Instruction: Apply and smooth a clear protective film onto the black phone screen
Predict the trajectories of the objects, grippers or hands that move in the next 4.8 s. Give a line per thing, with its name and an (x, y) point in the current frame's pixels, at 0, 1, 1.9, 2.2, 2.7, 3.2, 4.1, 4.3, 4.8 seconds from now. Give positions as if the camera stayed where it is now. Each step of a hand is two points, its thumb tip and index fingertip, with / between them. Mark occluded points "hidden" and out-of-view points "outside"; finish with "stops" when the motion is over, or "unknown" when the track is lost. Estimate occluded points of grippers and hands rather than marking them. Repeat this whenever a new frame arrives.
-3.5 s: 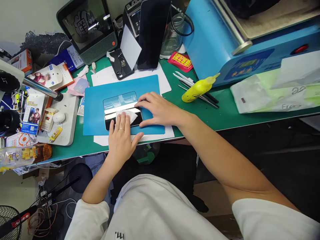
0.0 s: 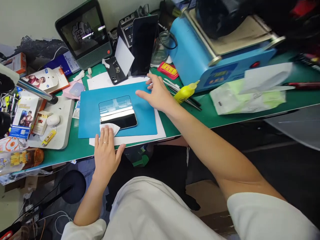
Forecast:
white cleaning wipe: (111, 129) (112, 126) (109, 119) (108, 123) (110, 129) (125, 120) (134, 112) (133, 118) (120, 126)
left hand: (123, 142)/(113, 126) (123, 140)/(113, 125) (120, 130)/(110, 117) (120, 136)/(109, 120) (121, 142)/(110, 125) (136, 133)/(127, 120) (138, 125)/(136, 111) (134, 134)/(136, 118) (118, 141)/(122, 125)
right hand: (137, 91)/(143, 72) (138, 69)/(147, 66) (131, 128)/(128, 108) (131, 131)/(129, 110) (132, 129)/(129, 111) (133, 129)/(128, 110) (138, 124)/(127, 105) (135, 125)/(127, 106) (134, 127)/(127, 107)

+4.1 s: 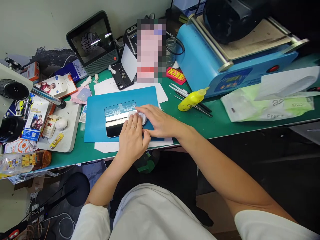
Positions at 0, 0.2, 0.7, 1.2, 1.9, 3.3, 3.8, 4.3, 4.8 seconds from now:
white cleaning wipe: (139, 117) (138, 123) (124, 130) (114, 136) (112, 128) (138, 118) (118, 134) (97, 123) (110, 116)
left hand: (142, 130)/(140, 116) (139, 140)/(141, 123) (122, 146)/(126, 129) (114, 150)/(116, 133) (115, 139)/(114, 127) (145, 131)/(140, 118) (117, 139)/(121, 135) (94, 119)/(98, 118) (104, 115)/(105, 116)
right hand: (143, 130)/(132, 110) (139, 131)/(131, 111) (139, 132)/(132, 112) (139, 132)/(131, 111) (139, 132)/(132, 111) (141, 125)/(133, 117) (139, 131)/(133, 116) (136, 113)/(128, 103) (135, 114)/(129, 103)

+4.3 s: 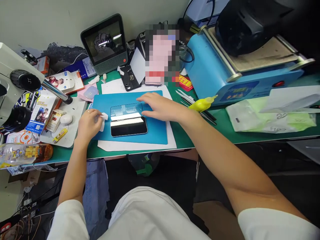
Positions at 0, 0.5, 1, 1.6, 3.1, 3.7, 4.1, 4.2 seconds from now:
white cleaning wipe: (102, 121) (116, 115) (116, 116) (104, 112) (109, 114) (110, 112) (108, 110) (108, 110)
clear screen protector: (126, 111) (127, 112) (126, 112) (126, 112) (128, 113) (127, 116) (129, 120) (129, 120)
left hand: (100, 117)/(103, 117) (110, 114)/(111, 115) (107, 114)/(108, 115) (107, 115)/(106, 115) (107, 120)/(107, 119) (110, 107)/(116, 111) (120, 120)/(124, 116) (119, 119)/(124, 116)
right hand: (142, 115)/(134, 104) (140, 116)/(135, 105) (137, 107)/(137, 105) (138, 101)/(139, 106) (141, 104)/(143, 110) (140, 109)/(138, 114) (139, 112)/(136, 116) (139, 114)/(136, 118)

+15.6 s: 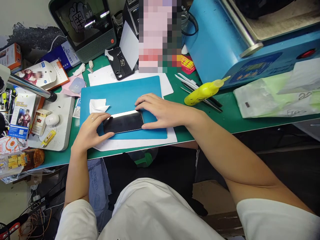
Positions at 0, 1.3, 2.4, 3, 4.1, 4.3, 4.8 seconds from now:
right hand: (141, 130)/(133, 114) (141, 129)/(134, 113) (141, 129)/(134, 114) (140, 117)/(132, 111) (140, 120)/(134, 114) (141, 131)/(132, 112) (142, 131)/(132, 112)

